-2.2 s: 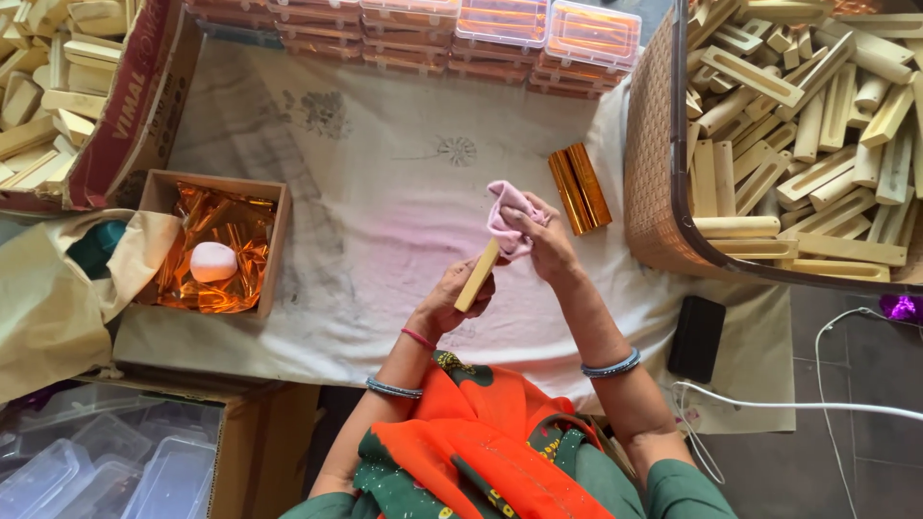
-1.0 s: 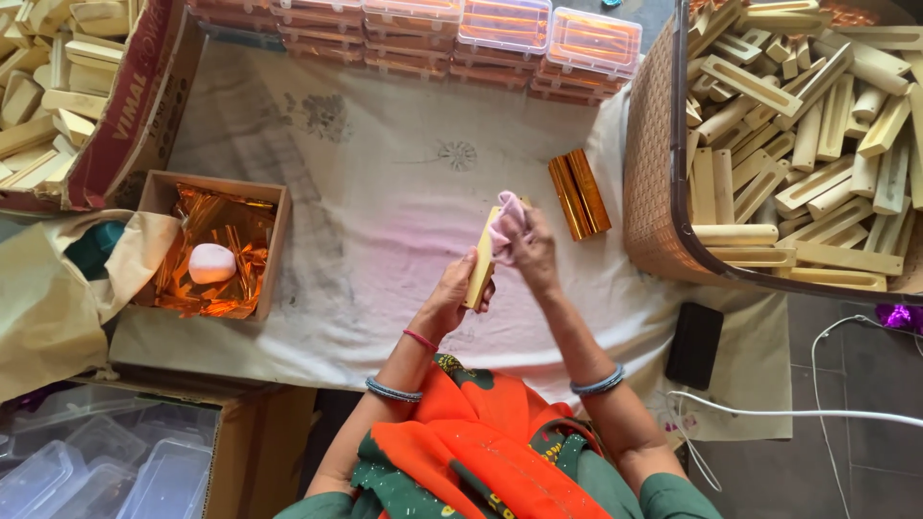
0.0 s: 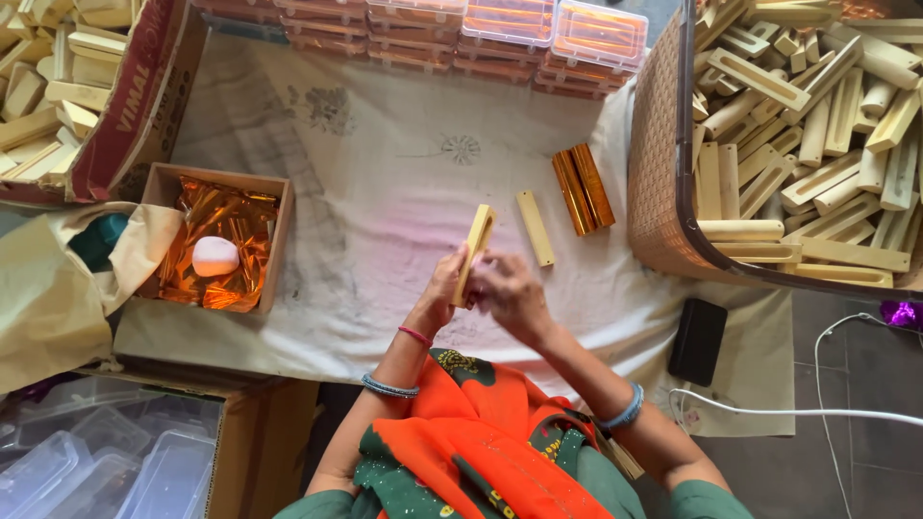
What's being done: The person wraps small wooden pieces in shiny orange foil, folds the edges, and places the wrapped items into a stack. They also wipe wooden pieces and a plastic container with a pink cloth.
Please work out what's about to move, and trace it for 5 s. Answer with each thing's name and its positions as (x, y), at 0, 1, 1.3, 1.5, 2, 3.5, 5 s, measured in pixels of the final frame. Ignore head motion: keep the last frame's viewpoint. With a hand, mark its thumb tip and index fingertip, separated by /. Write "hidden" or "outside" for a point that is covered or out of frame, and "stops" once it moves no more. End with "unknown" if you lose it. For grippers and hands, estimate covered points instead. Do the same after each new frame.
pink cloth: (482, 278) (471, 311) (463, 273) (512, 209) (498, 250) (504, 230) (457, 327)
grooved wooden piece: (472, 255) (465, 256) (482, 251) (484, 275) (490, 298) (487, 290) (450, 247)
left hand: (465, 242)/(484, 269) (452, 245)/(468, 264) (440, 253)/(478, 266) (482, 266)/(495, 265) (484, 261)/(495, 267) (478, 258)/(500, 280) (433, 235)/(458, 252)
right hand: (480, 290)/(475, 281) (478, 316)/(473, 303) (472, 274)/(469, 250) (510, 212)/(517, 196) (502, 255)/(510, 221) (498, 224)/(498, 210) (467, 326)/(454, 290)

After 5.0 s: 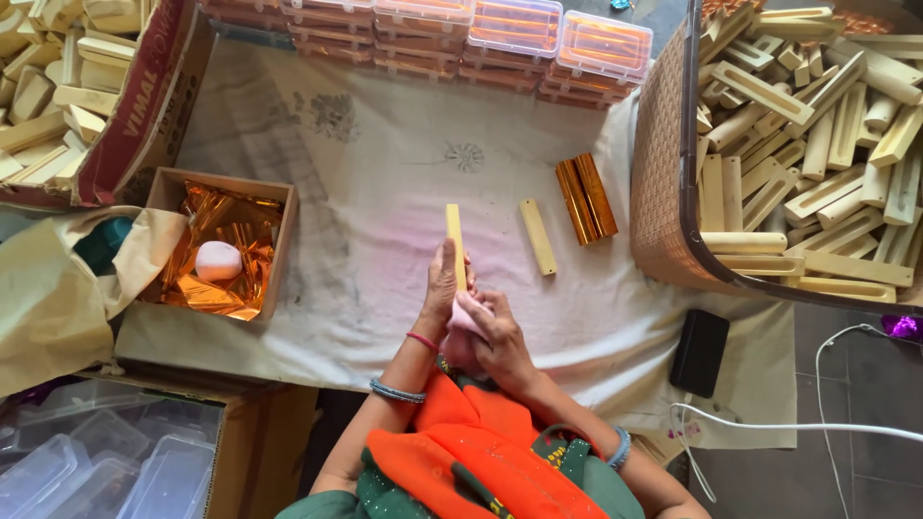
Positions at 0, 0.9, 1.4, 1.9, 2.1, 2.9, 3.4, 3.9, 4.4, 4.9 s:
pink cloth: (463, 332) (495, 270) (494, 297) (497, 351) (494, 314) (492, 320) (547, 298) (513, 287) (494, 304) (500, 297)
grooved wooden piece: (457, 252) (476, 266) (469, 263) (458, 255) (453, 247) (478, 251) (515, 228) stops
grooved wooden piece: (538, 238) (538, 238) (538, 238) (538, 238) (538, 238) (538, 238) (573, 228) (539, 236) (530, 238) (523, 237)
left hand: (441, 240)/(465, 257) (471, 263)/(490, 263) (460, 257)/(482, 263) (454, 248)/(473, 254) (432, 233)/(461, 247) (466, 251)/(473, 273) (505, 235)/(486, 219) (499, 247)/(531, 261) (485, 235)/(524, 256) (474, 234)/(512, 226)
right hand: (473, 331)/(461, 295) (499, 236)/(503, 231) (485, 255)/(488, 250) (477, 313)/(475, 306) (480, 307)/(481, 292) (486, 301)/(487, 286) (546, 275)/(562, 264) (508, 275)/(518, 249) (496, 296)/(505, 277) (495, 290)/(500, 272)

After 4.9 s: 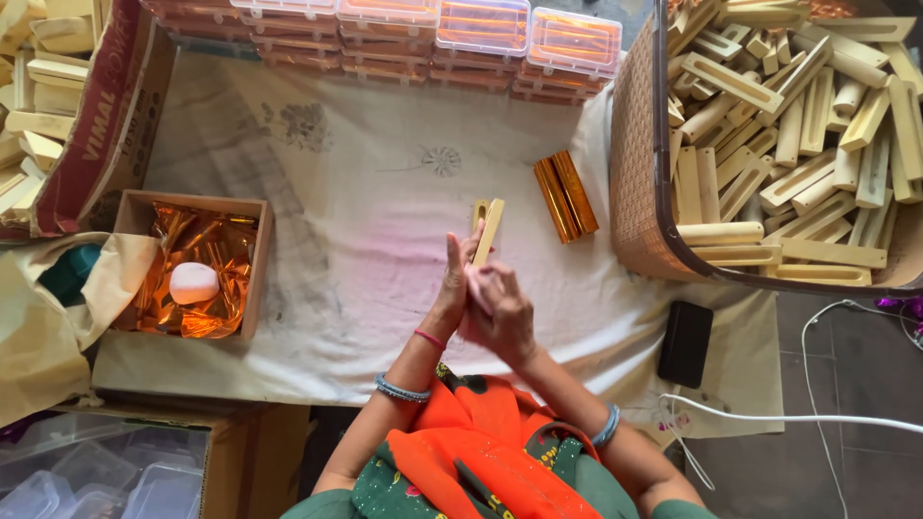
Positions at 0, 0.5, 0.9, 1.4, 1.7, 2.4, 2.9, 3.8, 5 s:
pink cloth: (477, 298) (512, 241) (471, 324) (487, 252) (450, 339) (523, 249) (490, 289) (479, 289) (465, 318)
grooved wooden piece: (485, 245) (490, 272) (473, 252) (476, 291) (466, 259) (484, 274) (473, 256) (469, 252) (461, 248)
left hand: (449, 236)/(487, 224) (481, 248)/(497, 263) (452, 242)/(475, 262) (478, 252)/(496, 264) (452, 242)/(468, 258) (486, 261)/(497, 284) (469, 252)/(490, 256) (461, 255)/(482, 263) (447, 238)/(469, 257)
right hand: (472, 292)/(476, 273) (513, 219)/(523, 197) (468, 317)/(462, 296) (487, 245)/(492, 223) (453, 346)/(446, 324) (545, 204)/(539, 207) (490, 250)/(493, 249) (481, 247)/(482, 244) (458, 285)/(461, 276)

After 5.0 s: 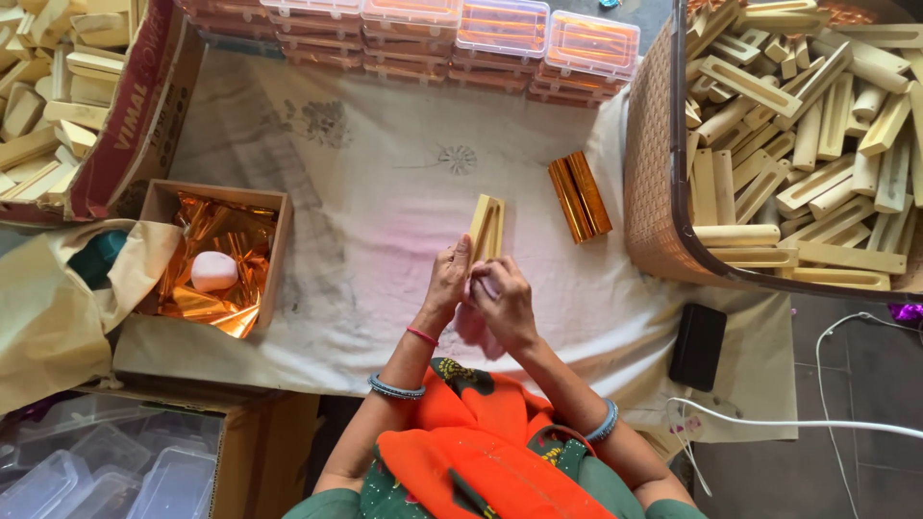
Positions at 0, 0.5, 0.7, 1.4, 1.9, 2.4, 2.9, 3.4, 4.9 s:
pink cloth: (477, 314) (514, 234) (472, 275) (524, 264) (547, 273) (484, 321) (498, 268) (505, 297) (552, 270)
grooved wooden piece: (477, 239) (479, 261) (481, 249) (492, 286) (494, 276) (474, 248) (486, 263) (489, 260) (516, 272)
left hand: (462, 234)/(484, 254) (458, 236)/(490, 261) (431, 242)/(488, 252) (496, 278)/(499, 296) (490, 264)/(499, 288) (465, 236)/(484, 260) (481, 247)/(493, 275) (479, 250)/(486, 255) (501, 305)/(512, 255)
right hand: (472, 281)/(475, 272) (505, 236)/(511, 225) (463, 300)/(464, 282) (527, 221)/(515, 227) (552, 247)/(550, 247) (491, 299)/(489, 279) (499, 268)/(492, 247) (498, 297)/(504, 271) (555, 255)/(567, 241)

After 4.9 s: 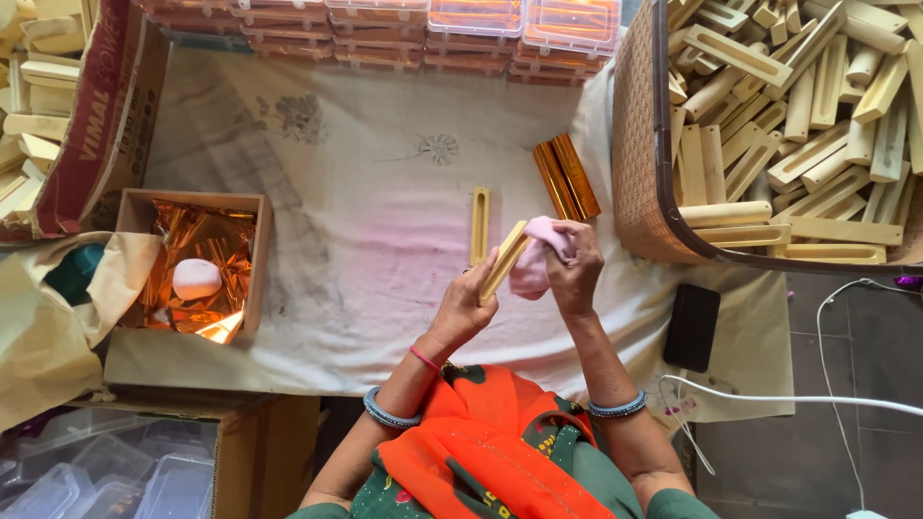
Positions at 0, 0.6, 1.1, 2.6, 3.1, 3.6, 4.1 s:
pink cloth: (538, 257) (529, 274) (532, 314) (626, 299) stops
grooved wooden piece: (479, 226) (479, 226) (479, 226) (531, 258) (470, 257) (471, 254) (499, 217)
grooved wooden piece: (502, 261) (501, 265) (502, 258) (485, 267) (485, 267) (479, 262) (505, 220)
left hand: (488, 296)/(495, 244) (487, 298)/(495, 247) (494, 293)/(492, 244) (450, 250)/(457, 223) (448, 269)/(442, 234) (451, 267)/(446, 234) (443, 314)/(444, 293)
right hand: (539, 242)/(551, 227) (520, 266)/(516, 251) (539, 289)/(529, 276) (546, 279)/(556, 260) (490, 276)/(495, 259) (490, 275)/(495, 252) (507, 232)/(517, 215)

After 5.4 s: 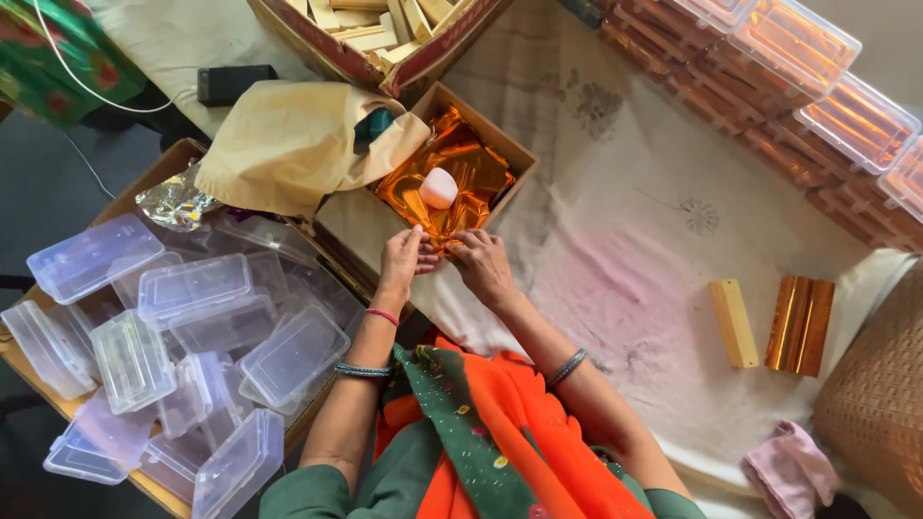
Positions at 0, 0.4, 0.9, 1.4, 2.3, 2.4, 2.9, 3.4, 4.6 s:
shiny orange foil sheet: (448, 209) (441, 205) (460, 208) (479, 206) (647, 335) (660, 342) (693, 340) (682, 341) (656, 299)
rounded pale pink block: (438, 187) (438, 187) (438, 187) (436, 196) (447, 204) stops
left hand: (416, 227)/(427, 238) (417, 220)/(427, 228) (405, 181)/(410, 166) (447, 212)/(435, 177) (593, 338)/(631, 264) (616, 348)/(648, 269) (663, 341)/(676, 279) (648, 322)/(679, 294) (641, 248)/(647, 246)
right hand: (451, 261)/(445, 240) (467, 234)/(480, 237) (489, 241)/(488, 229) (524, 232)/(524, 225) (690, 307)/(682, 305) (698, 311)/(691, 312) (696, 324)/(691, 320) (694, 329)/(695, 325) (705, 299)/(702, 305)

